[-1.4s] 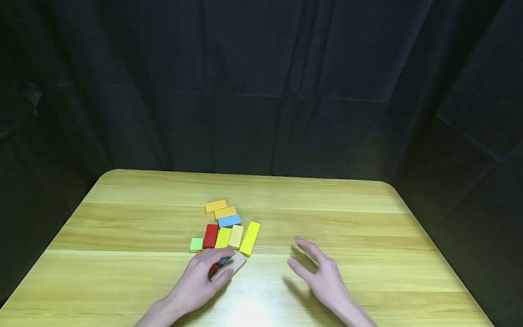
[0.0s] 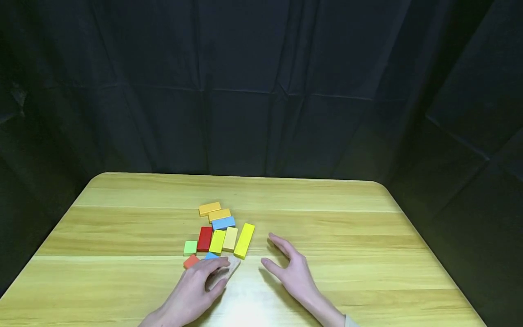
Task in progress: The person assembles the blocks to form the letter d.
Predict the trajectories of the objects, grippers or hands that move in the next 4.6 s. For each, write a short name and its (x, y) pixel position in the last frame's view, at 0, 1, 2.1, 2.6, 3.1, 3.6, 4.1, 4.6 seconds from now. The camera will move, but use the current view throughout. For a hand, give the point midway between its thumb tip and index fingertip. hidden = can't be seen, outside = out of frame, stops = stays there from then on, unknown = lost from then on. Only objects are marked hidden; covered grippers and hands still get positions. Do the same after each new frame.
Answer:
long natural wood block: (225, 273) (234, 280) (235, 280) (240, 283) (250, 288) (262, 292) (274, 295) (284, 293)
long yellow block: (244, 241) (244, 241) (244, 241) (248, 241) (258, 244) (269, 247) (278, 249) (287, 249)
left hand: (240, 266) (246, 276) (245, 275) (250, 277) (260, 280) (271, 284) (283, 287) (291, 287)
right hand: (275, 242) (262, 237) (258, 238) (262, 238) (271, 241) (281, 243) (291, 245) (299, 245)

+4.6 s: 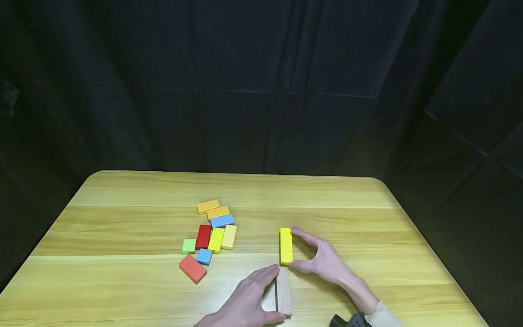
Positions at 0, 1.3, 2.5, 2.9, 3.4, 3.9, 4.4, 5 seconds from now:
long natural wood block: (284, 291) (298, 286) (301, 285) stops
left hand: (291, 284) (304, 280) (309, 284) (310, 282) (311, 282) (312, 281) (312, 282) (306, 274)
right hand: (298, 242) (306, 239) (305, 239) (306, 237) (305, 246) (306, 251) stops

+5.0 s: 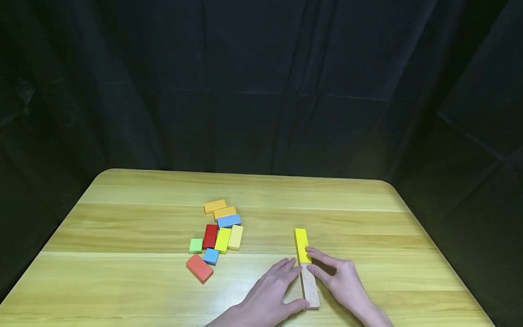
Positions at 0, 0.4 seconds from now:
left hand: (313, 276) (277, 257)

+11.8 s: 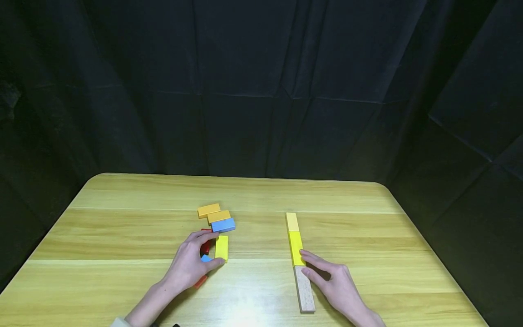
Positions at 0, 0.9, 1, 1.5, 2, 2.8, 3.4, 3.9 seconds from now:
short yellow block: (221, 248) (224, 243) (224, 243) (234, 245) (246, 244) (266, 235) (275, 226) (275, 223)
left hand: (233, 244) (236, 240) (236, 241) (246, 241) (257, 239) (275, 230) (283, 221) (284, 217)

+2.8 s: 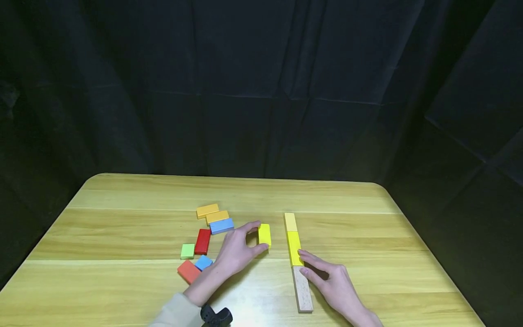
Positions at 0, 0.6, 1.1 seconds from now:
short yellow block: (264, 235) (273, 227) (274, 223)
left hand: (274, 231) (282, 221) (283, 218)

